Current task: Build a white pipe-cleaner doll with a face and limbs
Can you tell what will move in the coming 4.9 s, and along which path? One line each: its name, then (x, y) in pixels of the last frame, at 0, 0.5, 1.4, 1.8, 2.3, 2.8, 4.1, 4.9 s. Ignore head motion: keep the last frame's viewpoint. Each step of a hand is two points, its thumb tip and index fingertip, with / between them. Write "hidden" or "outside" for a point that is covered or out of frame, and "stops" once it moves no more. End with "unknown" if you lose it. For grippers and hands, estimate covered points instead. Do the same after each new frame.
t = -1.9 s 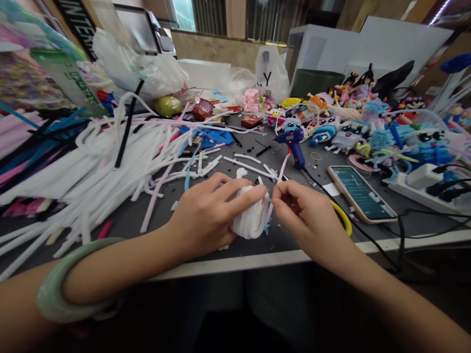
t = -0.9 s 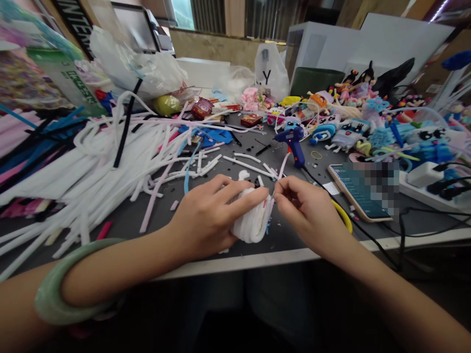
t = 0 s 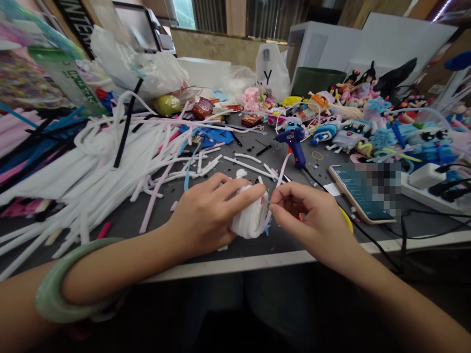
right hand: (273, 210)/(273, 212) (274, 206)/(273, 212) (274, 212)/(269, 219) (275, 213)/(275, 216) (272, 217)/(280, 220) (267, 228)/(278, 226) (280, 252)/(278, 241) (302, 172)/(295, 172)

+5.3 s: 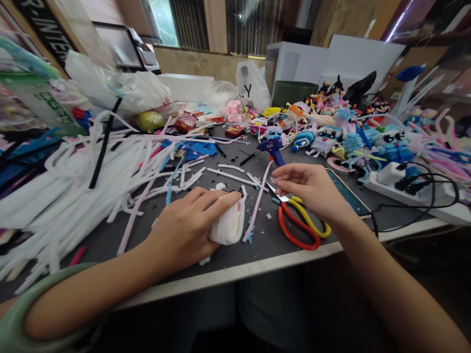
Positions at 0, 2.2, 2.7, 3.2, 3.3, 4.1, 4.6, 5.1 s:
white pipe-cleaner doll: (227, 221) (223, 219) (222, 220) (225, 220) (225, 220) (226, 223) (226, 225) (227, 231)
left hand: (214, 223)/(238, 197) (223, 223)/(235, 193) (223, 222)/(235, 195) (223, 223)/(236, 196) (225, 226)/(237, 196) (227, 232)/(238, 199) (226, 237)/(239, 201) (227, 241)/(242, 207)

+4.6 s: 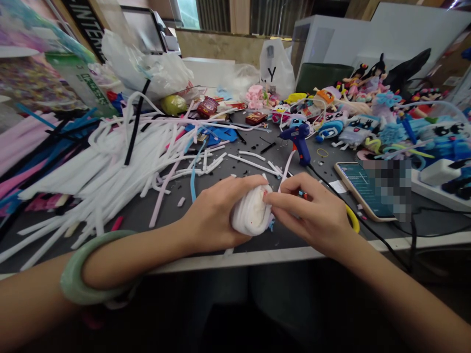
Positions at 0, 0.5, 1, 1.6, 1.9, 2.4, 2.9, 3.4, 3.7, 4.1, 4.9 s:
white pipe-cleaner doll: (251, 210) (252, 216) (252, 216) (252, 216) (252, 214) (249, 215) (250, 215) (252, 213) (255, 210) (257, 215) (260, 216)
left hand: (250, 222)/(266, 187) (251, 226)/(269, 193) (252, 226)/(269, 190) (253, 222)/(270, 190) (253, 216)/(269, 188) (253, 211)/(266, 191) (253, 213)/(267, 190) (253, 212)/(268, 188) (256, 214)/(272, 186) (259, 218)/(275, 189) (256, 215)/(274, 190)
right hand: (276, 207)/(265, 205) (279, 207)/(269, 213) (279, 210)/(266, 203) (277, 211)/(264, 199) (273, 213)/(263, 199) (271, 219)/(259, 202) (269, 220)/(258, 203) (274, 224)/(260, 201) (280, 220)/(264, 199) (282, 206)/(274, 202) (277, 201)/(274, 196)

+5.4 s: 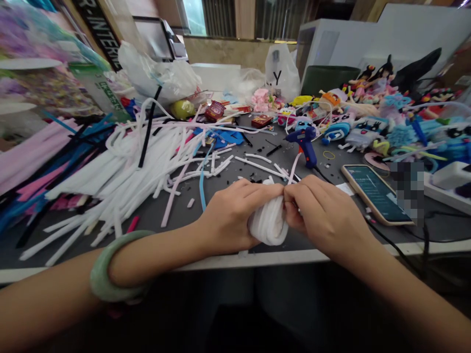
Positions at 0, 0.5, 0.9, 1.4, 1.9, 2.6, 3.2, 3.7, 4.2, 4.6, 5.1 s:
white pipe-cleaner doll: (269, 220) (265, 210) (260, 200) (261, 203) (264, 214) stops
left hand: (266, 225)/(283, 193) (261, 223)/(279, 189) (256, 215)/(272, 178) (256, 218)/(274, 179) (261, 231)/(281, 190) (263, 234)/(282, 190) (264, 227)/(279, 189) (264, 222)/(281, 190) (261, 220)/(277, 188) (261, 219)/(278, 188) (264, 223)/(281, 188)
right hand: (288, 199)/(284, 201) (313, 188)/(305, 196) (305, 192)/(302, 197) (295, 196)/(284, 186) (291, 202)/(275, 197) (292, 206)/(277, 196) (279, 213)/(277, 214) (279, 210)/(280, 216) (279, 207)/(280, 216) (283, 209)/(284, 220) (285, 213)/(281, 221)

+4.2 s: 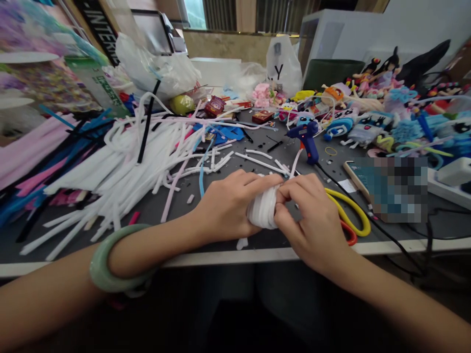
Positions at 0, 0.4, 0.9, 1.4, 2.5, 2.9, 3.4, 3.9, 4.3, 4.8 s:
white pipe-cleaner doll: (263, 207) (265, 208) (265, 209) (263, 205) (265, 204) (258, 194) (259, 194) (258, 194) (259, 198) (261, 206)
left hand: (261, 215)/(278, 183) (261, 215)/(279, 184) (264, 218)/(281, 184) (261, 219)/(277, 183) (262, 216)/(279, 179) (254, 209)/(269, 171) (253, 208)/(272, 172) (255, 213)/(272, 171) (256, 214)/(274, 174) (259, 219)/(278, 182)
right hand: (280, 203)/(280, 212) (284, 205)/(284, 216) (285, 208)/(282, 216) (280, 205)/(280, 204) (289, 203)/(288, 213) (316, 190)/(313, 202) (297, 195)/(301, 211) (293, 203)/(297, 211) (299, 200)/(289, 201) (280, 210)/(276, 208)

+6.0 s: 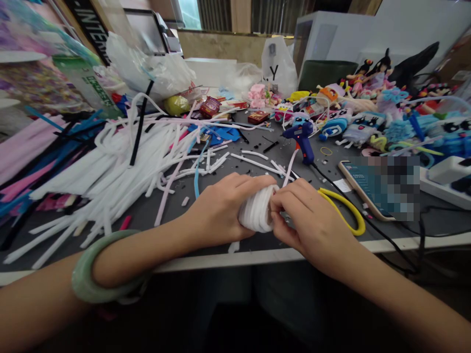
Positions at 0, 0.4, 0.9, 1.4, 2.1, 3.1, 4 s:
white pipe-cleaner doll: (258, 209) (258, 207) (258, 203) (259, 203) (257, 201) stops
left hand: (254, 220)/(273, 184) (255, 219)/(273, 182) (254, 217)/(273, 179) (255, 216)/(273, 176) stops
right hand: (276, 208)/(271, 217) (277, 208)/(271, 219) (285, 204)/(287, 217) (289, 199)/(289, 208) (282, 204)/(279, 204) (278, 199)/(275, 207) (304, 188)/(304, 192)

